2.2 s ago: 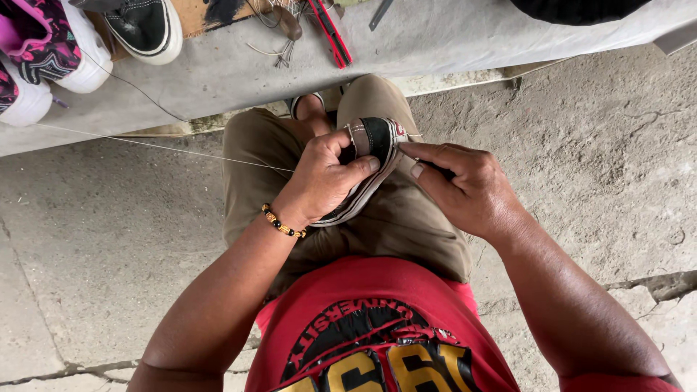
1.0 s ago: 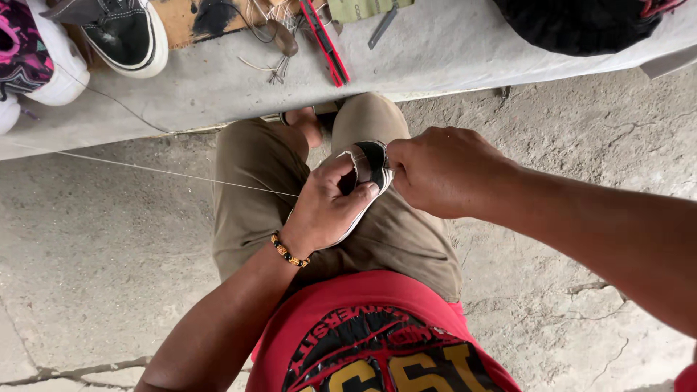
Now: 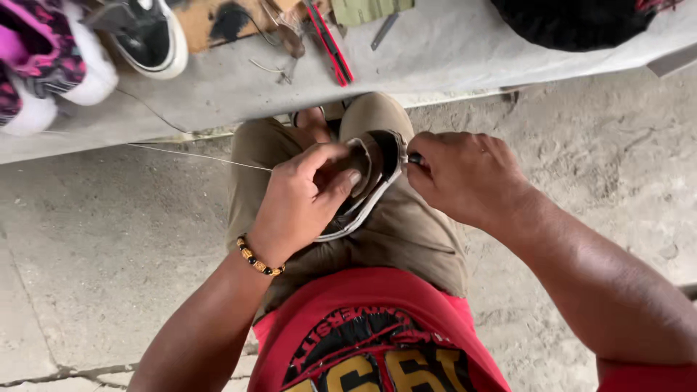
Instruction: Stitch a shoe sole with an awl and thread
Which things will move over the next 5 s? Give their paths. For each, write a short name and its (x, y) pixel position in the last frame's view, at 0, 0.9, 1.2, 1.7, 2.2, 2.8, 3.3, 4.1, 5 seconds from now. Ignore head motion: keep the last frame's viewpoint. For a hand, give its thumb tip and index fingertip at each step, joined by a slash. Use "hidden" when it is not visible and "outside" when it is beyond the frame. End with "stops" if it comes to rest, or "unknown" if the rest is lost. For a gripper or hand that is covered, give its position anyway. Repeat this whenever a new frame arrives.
stitching awl with dark handle: (415, 159) (420, 173) (425, 173) (458, 156) (421, 172) (440, 169) (438, 171) (461, 189) (481, 193)
long white thread: (223, 160) (231, 168) (237, 174) (232, 173) (307, 153) (238, 182) (238, 183) (239, 182) (254, 160)
left hand: (356, 169)/(351, 148) (368, 174)/(373, 174) (367, 174)/(373, 169) (363, 168)/(364, 169) (286, 151)/(279, 158) (352, 170)/(359, 158) (353, 172)/(357, 160) (353, 172)/(354, 164) (358, 176)/(365, 169)
right hand: (414, 160)/(420, 153) (414, 169)/(427, 169) (411, 174)/(436, 166) (457, 157)/(452, 164) (386, 172)/(416, 162) (420, 170)/(418, 156) (423, 169)/(421, 155) (460, 183)/(439, 175) (491, 160)/(465, 187)

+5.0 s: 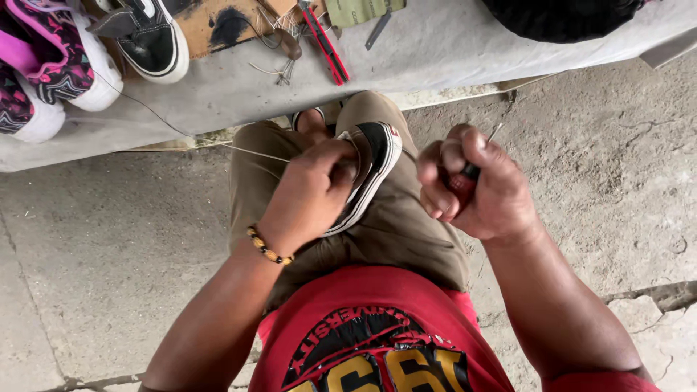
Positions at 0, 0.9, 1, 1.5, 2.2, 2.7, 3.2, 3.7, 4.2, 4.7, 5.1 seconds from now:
black sneaker with white sole: (362, 181) (353, 173) (355, 178) (351, 198) (349, 200) (353, 202) (346, 198) (345, 202) (343, 200) (342, 200) (349, 203)
stitching awl with dark handle: (468, 172) (466, 139) (458, 140) (423, 183) (421, 180) (403, 169) (384, 166) (380, 165) (379, 161) (392, 162) (396, 163)
long white thread: (245, 151) (231, 160) (234, 158) (228, 166) (230, 170) (234, 173) (228, 170) (227, 170) (225, 167) (218, 170) (230, 172)
left hand: (350, 166)/(356, 159) (371, 174)/(355, 157) (369, 173)/(353, 166) (371, 177)/(371, 167) (370, 179)/(367, 168) (371, 186)/(368, 184) (365, 179)/(360, 178) (364, 178)/(358, 178) (364, 174)/(359, 174) (302, 167)/(323, 144) (352, 168)/(361, 168)
right hand: (475, 138)/(452, 167) (431, 127)/(445, 111) (448, 139)/(440, 128) (404, 174)/(392, 151) (406, 178)/(391, 158) (403, 171)/(407, 176) (387, 167)/(395, 167) (380, 165)/(398, 166) (376, 158)/(401, 164) (393, 162)/(406, 163) (389, 167)/(400, 159)

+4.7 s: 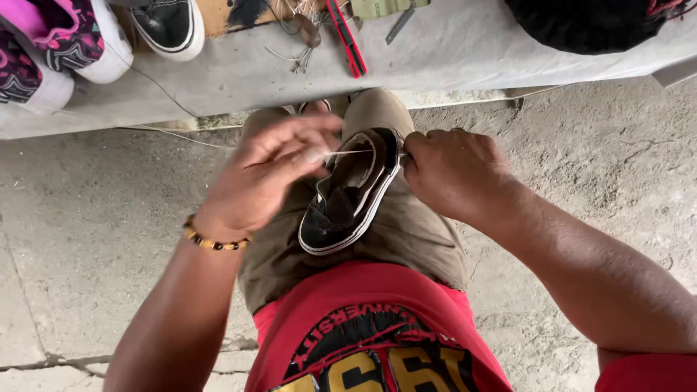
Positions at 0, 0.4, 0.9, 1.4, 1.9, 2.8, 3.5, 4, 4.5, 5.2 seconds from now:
stitching awl with dark handle: (405, 157) (410, 158) (440, 150) (435, 155) (426, 154) (476, 183) (465, 171) (425, 157) (442, 148) (426, 182)
long white thread: (234, 149) (241, 153) (244, 149) (252, 144) (243, 146) (249, 140) (249, 141) (246, 150) (239, 148) (241, 161)
left hand: (320, 153)/(342, 132) (364, 160)/(373, 160) (359, 161)/(363, 157) (362, 164)/(360, 165) (306, 139)/(291, 155) (325, 149)/(307, 160) (374, 160)/(369, 148) (377, 161)/(359, 162) (367, 163)/(348, 173) (379, 177)/(373, 174)
right hand: (407, 157)/(419, 160) (402, 161)/(413, 155) (399, 156)/(450, 150) (402, 158)/(418, 149) (407, 160)/(411, 147) (485, 172)/(462, 159) (467, 150)/(459, 179) (388, 155)/(416, 149) (403, 149)/(411, 141) (409, 173)/(399, 150)

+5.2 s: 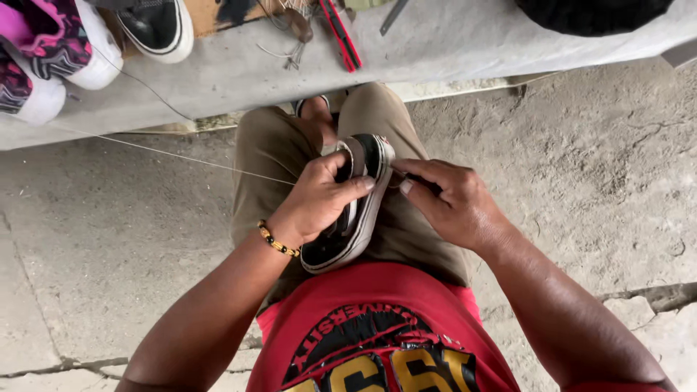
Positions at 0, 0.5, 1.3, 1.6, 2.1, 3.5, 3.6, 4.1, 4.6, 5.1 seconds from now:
stitching awl with dark handle: (424, 183) (420, 183) (395, 165) (381, 164) (375, 166) (389, 160) stops
long white thread: (234, 170) (233, 172) (236, 169) (232, 166) (228, 168) (291, 167) (196, 164) (229, 157) (299, 168) (231, 162)
left hand: (376, 179)/(369, 175) (369, 184)/(364, 180) (360, 174)/(363, 174) (362, 173)/(360, 172) (360, 176)/(353, 178) (273, 169)/(273, 169) (293, 170)/(298, 184) (346, 168)/(355, 167) (279, 177)/(279, 170) (350, 166)/(357, 160)
right hand: (405, 174)/(394, 151) (400, 177)/(387, 156) (390, 168)/(389, 174) (388, 167)/(391, 167) (374, 161)/(386, 171) (387, 164)/(400, 159) stops

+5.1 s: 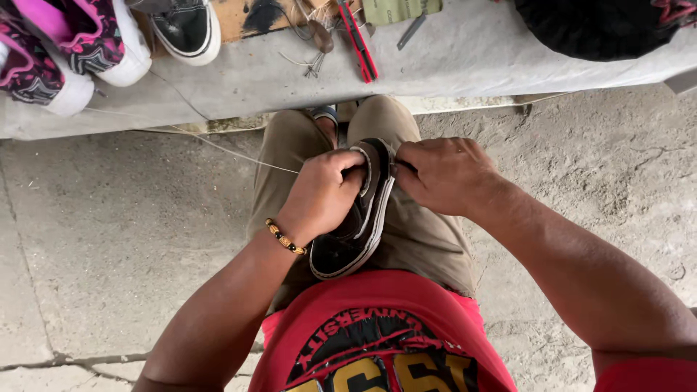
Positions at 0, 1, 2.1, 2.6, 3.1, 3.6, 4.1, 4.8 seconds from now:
stitching awl with dark handle: (404, 166) (446, 155) (432, 162) (439, 163) (429, 164) (429, 160) (411, 165) (429, 188)
long white thread: (251, 159) (245, 162) (247, 146) (249, 148) (242, 145) (252, 150) (245, 162) (256, 150)
left hand: (364, 169)/(371, 164) (358, 173)/(367, 164) (341, 169)/(348, 131) (343, 169)/(350, 130) (341, 178)/(335, 178) (358, 173)/(365, 163) (347, 186)/(327, 205) (371, 185)/(376, 179)
right hand: (396, 170)/(408, 165) (432, 156)/(431, 161) (411, 163)/(406, 147) (428, 169)/(415, 161) (410, 166)/(404, 125) (397, 165)/(411, 134) (384, 161)/(407, 166) (432, 191)/(415, 178)

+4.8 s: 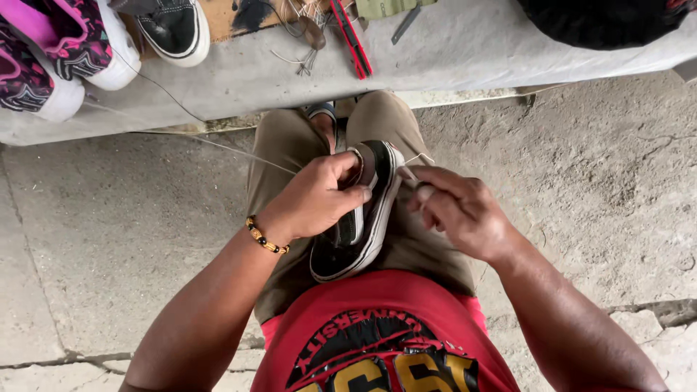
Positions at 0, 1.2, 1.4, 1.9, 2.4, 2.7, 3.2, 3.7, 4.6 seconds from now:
stitching awl with dark handle: (423, 188) (416, 185) (407, 182) (384, 175) (381, 173) (379, 173) (388, 172) (387, 172) (397, 171)
long white thread: (245, 154) (249, 164) (248, 164) (237, 160) (235, 159) (234, 161) (229, 161) (231, 163) (252, 143)
left hand: (364, 187)/(370, 180) (373, 193)/(373, 187) (371, 192)/(368, 189) (367, 187)/(358, 190) (366, 186)/(359, 187) (363, 184)/(361, 185) (363, 190)/(355, 190) (362, 186)/(364, 185) (357, 168)/(359, 162)
right hand: (426, 193)/(409, 178) (414, 184)/(412, 182) (408, 182)/(416, 186) (402, 185)/(403, 178) (400, 183)/(401, 176) (399, 179)/(400, 175) (383, 183)/(395, 183) (385, 175)/(395, 172) (395, 169)/(409, 175)

